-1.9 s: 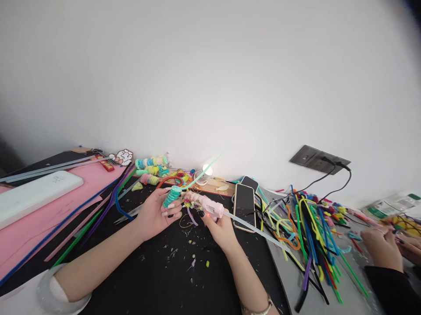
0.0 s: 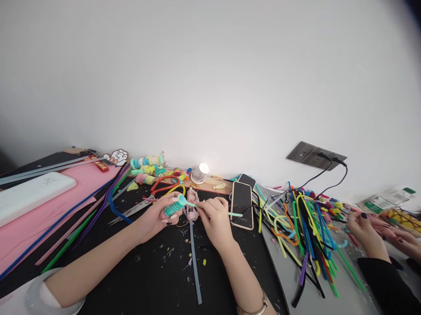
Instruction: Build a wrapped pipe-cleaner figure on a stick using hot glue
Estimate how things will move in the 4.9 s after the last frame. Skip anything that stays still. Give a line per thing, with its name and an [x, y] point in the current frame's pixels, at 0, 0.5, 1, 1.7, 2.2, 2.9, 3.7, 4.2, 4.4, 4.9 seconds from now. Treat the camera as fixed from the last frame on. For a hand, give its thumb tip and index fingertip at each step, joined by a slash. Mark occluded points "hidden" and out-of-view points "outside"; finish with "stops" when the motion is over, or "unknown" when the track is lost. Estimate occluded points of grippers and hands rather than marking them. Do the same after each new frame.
teal wrapped pipe-cleaner figure with mint tail: [175, 207] [175, 205] [176, 202] [176, 202] [178, 203] [183, 204] [185, 212] [186, 215] stops
left hand: [180, 197]/[180, 202] [180, 195]/[181, 196] [183, 198]/[179, 196] [185, 204]/[180, 196] [184, 202]/[181, 196] [185, 207]/[187, 199] [189, 214]/[192, 203] [192, 219]/[195, 203] [192, 220]/[195, 203] [189, 222]/[195, 203]
right hand: [200, 206]/[194, 207] [198, 209]/[194, 214] [200, 211]/[196, 218] [198, 214]/[192, 218] [196, 213]/[189, 217] [199, 211]/[194, 217] [199, 209]/[194, 217] [201, 207]/[195, 212] stops

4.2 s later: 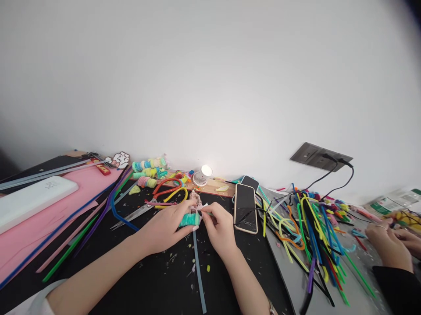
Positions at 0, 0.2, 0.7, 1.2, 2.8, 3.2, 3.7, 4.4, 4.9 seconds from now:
teal wrapped pipe-cleaner figure with mint tail: [189, 220] [190, 221] [190, 223] [188, 217] [181, 203] [181, 201] [182, 202] [180, 196] [178, 198]
left hand: [195, 224]/[197, 207] [195, 225]/[198, 206] [192, 227]/[198, 207] [192, 222]/[195, 204] [187, 199]/[184, 197] [186, 201]/[183, 197] [185, 202]/[184, 197] [182, 195]/[180, 190] [182, 195]/[179, 189]
right hand: [204, 211]/[198, 216] [203, 212]/[198, 216] [201, 211]/[196, 216] [201, 210]/[195, 219] [200, 214]/[196, 223] [201, 216]/[195, 223] [202, 215]/[196, 222] [202, 216]/[197, 225] [207, 209]/[199, 211]

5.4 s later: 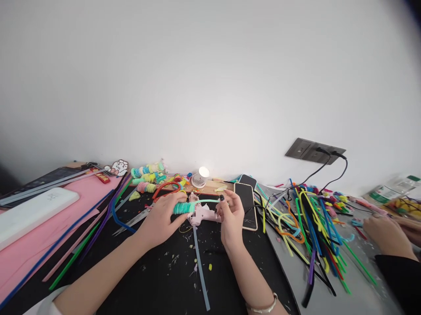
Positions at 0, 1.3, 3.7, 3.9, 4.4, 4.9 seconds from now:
teal wrapped pipe-cleaner figure with mint tail: [184, 208] [185, 213] [175, 202] stops
pink hot glue gun with glue stick: [198, 214] [198, 214] [206, 209] stops
left hand: [188, 211]/[188, 199] [189, 215]/[191, 206] [179, 203]/[179, 193] stops
right hand: [223, 197]/[226, 192] [197, 214]/[196, 216] [205, 212]/[204, 215] [204, 214]/[204, 217] [203, 214]/[201, 215] [202, 215]/[200, 213]

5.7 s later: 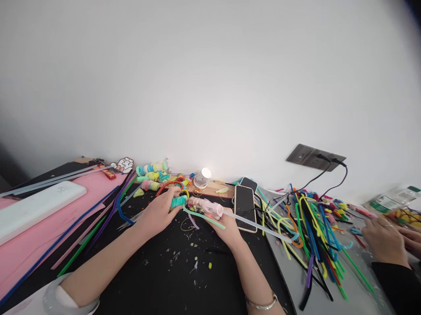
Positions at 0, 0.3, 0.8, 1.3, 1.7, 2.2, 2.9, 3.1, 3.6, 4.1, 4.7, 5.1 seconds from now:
teal wrapped pipe-cleaner figure with mint tail: [179, 202] [179, 202] [179, 202] [179, 201] [180, 202] [181, 202] [182, 203] [181, 203] [174, 194] [179, 202] [191, 219] [193, 226]
pink hot glue gun with glue stick: [209, 208] [209, 208] [209, 208] [208, 209] [209, 208] [210, 207] [212, 205] [216, 203] [212, 200] [203, 212] stops
left hand: [181, 203]/[181, 194] [182, 204]/[182, 193] [181, 203]/[182, 194] [180, 202]/[181, 192] [182, 203]/[182, 194] [182, 204]/[184, 194] [182, 205]/[187, 194] [183, 205]/[185, 194] [180, 192]/[173, 186] [183, 203]/[181, 191] [192, 221]/[198, 208] [196, 230]/[201, 219]
right hand: [205, 211]/[200, 208] [205, 212]/[199, 206] [204, 212]/[200, 205] [203, 213]/[198, 204] [203, 212]/[200, 204] [203, 212]/[201, 203] [207, 211]/[203, 203] [211, 207]/[208, 204] [215, 209]/[214, 198] [211, 216]/[208, 200] [210, 204]/[212, 218] [208, 205]/[212, 218]

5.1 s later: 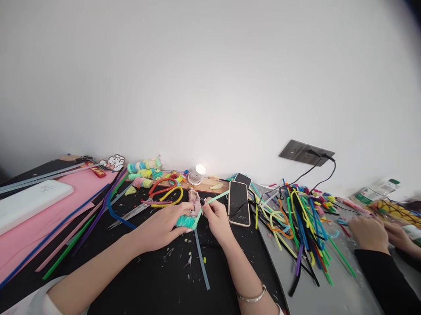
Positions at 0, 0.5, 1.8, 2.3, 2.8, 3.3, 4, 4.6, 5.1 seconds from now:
teal wrapped pipe-cleaner figure with mint tail: [187, 222] [189, 225] [182, 209] [177, 200] [169, 194] [165, 191] [168, 191] stops
left hand: [189, 226]/[195, 215] [189, 231]/[196, 218] [187, 208]/[187, 201] [177, 196]/[178, 197] [170, 191]/[168, 195] [165, 188]/[162, 191] [166, 187]/[162, 196] stops
right hand: [202, 201]/[206, 214] [197, 203]/[201, 215] [200, 202]/[204, 207] [199, 203]/[197, 214] [206, 212]/[204, 193] [207, 215]/[202, 200] [196, 209]/[195, 212] [196, 208]/[194, 213] [196, 208]/[192, 210]

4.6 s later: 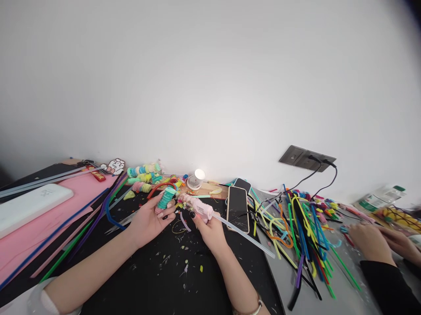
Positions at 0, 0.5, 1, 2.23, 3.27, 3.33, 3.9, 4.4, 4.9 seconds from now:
teal wrapped pipe-cleaner figure with mint tail: [166, 198] [167, 198] [167, 198] hidden [180, 224] [180, 224] [181, 229] [181, 228] [176, 208]
pink hot glue gun with glue stick: [199, 207] [200, 208] [200, 209] [190, 213] [188, 209] stops
right hand: [193, 214]/[192, 219] [193, 214]/[190, 216] [193, 213]/[188, 212] [201, 219]/[198, 204] [199, 207]/[204, 210] [198, 207]/[204, 210] [194, 209]/[198, 213] [194, 208]/[198, 214] [192, 209]/[193, 218]

